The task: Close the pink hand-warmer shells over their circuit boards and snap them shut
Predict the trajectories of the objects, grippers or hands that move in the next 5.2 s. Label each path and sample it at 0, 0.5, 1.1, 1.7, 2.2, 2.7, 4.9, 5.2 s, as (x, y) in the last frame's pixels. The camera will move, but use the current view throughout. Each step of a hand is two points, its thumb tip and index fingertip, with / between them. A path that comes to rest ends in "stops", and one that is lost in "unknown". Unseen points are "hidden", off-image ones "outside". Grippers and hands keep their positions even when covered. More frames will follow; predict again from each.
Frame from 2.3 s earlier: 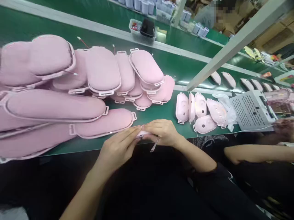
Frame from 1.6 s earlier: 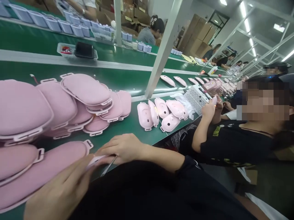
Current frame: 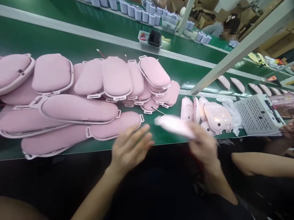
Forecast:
pink oval hand warmer: (175, 126) (202, 107) stops
pink oval hand warmer: (115, 126) (116, 127) (125, 145) (127, 141) (128, 141) (129, 142) (139, 131) (144, 139)
left hand: (146, 140)/(149, 132) (132, 131)/(135, 118) (131, 155)/(117, 135) (139, 154)/(113, 134) (138, 154)/(116, 134) (135, 158)/(114, 134) (136, 133)/(119, 121) (140, 136)/(133, 132)
right hand: (189, 133)/(184, 122) (155, 131)/(153, 112) (140, 171)/(134, 141) (146, 154)/(135, 135) (150, 149)/(137, 134) (151, 151)/(138, 134) (155, 135)/(151, 122) (145, 167)/(144, 146)

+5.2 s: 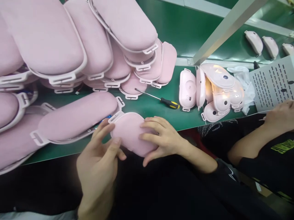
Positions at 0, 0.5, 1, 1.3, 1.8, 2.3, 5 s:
pink oval hand warmer: (77, 117) (77, 117) (77, 117) (77, 117) (77, 117) (77, 117) (128, 140)
left hand: (123, 133)/(113, 126) (130, 138)/(134, 134) (133, 136)/(135, 136) (130, 139)/(129, 132) (128, 143)/(128, 137) (128, 144)/(127, 140) (120, 160)/(113, 125)
right hand: (140, 162)/(134, 140) (147, 143)/(143, 131) (143, 134)/(139, 132) (140, 136)/(138, 130) (131, 139)/(130, 135) (135, 142)/(127, 138) (148, 150)/(135, 129)

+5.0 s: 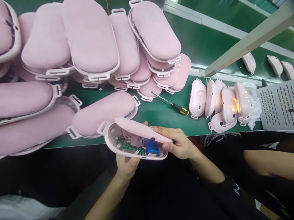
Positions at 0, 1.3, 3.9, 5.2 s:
pink oval hand warmer: (138, 139) (151, 137) (153, 125) (249, 99)
left hand: (134, 157)/(128, 123) (144, 155)/(146, 126) unknown
right hand: (160, 151)/(151, 129) (179, 144)/(173, 125) (164, 136)/(163, 124) (269, 91)/(259, 96)

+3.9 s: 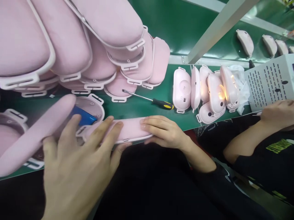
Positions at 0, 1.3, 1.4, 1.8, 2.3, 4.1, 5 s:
pink oval hand warmer: (129, 131) (236, 84) (239, 83) (228, 82) (228, 82) hidden hidden
pink oval hand warmer: hidden (59, 123) (52, 124) (69, 134) (73, 154) (87, 169) (129, 137)
right hand: (143, 142)/(139, 129) (256, 73)/(246, 79) (253, 72)/(248, 75) (110, 148)/(45, 142) (109, 160)/(89, 142) (120, 160)/(107, 141) (142, 129)/(134, 124)

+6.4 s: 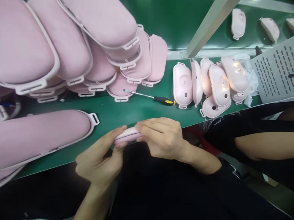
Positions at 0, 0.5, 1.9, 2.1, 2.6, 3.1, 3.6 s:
pink oval hand warmer: (131, 134) (127, 143) (245, 70) (234, 65) (224, 66) (224, 66) hidden
pink oval hand warmer: (41, 136) (41, 136) (56, 131) (53, 133) (117, 142) (113, 156) (114, 150)
left hand: (123, 136)/(122, 126) (126, 144)/(127, 139) (74, 140)/(52, 113) (63, 138)/(53, 117) (113, 156)/(103, 135) (95, 196)/(70, 145) (92, 183)/(78, 142)
right hand: (137, 134)/(133, 129) (130, 143)/(122, 138) (237, 81)/(238, 72) (217, 91)/(223, 76) (115, 163)/(99, 147) (117, 196)/(93, 159) (114, 169)/(87, 151)

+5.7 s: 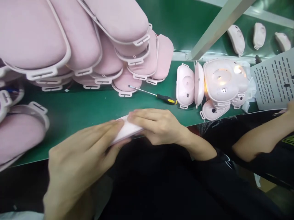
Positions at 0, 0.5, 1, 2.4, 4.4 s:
pink oval hand warmer: (125, 129) (122, 149) (79, 152) (148, 135) (248, 76)
pink oval hand warmer: hidden hidden (49, 122) (49, 122) outside
right hand: (138, 128)/(125, 125) (129, 149)/(119, 135) (105, 140)/(80, 138) (158, 140)/(157, 125) (251, 72)/(244, 73)

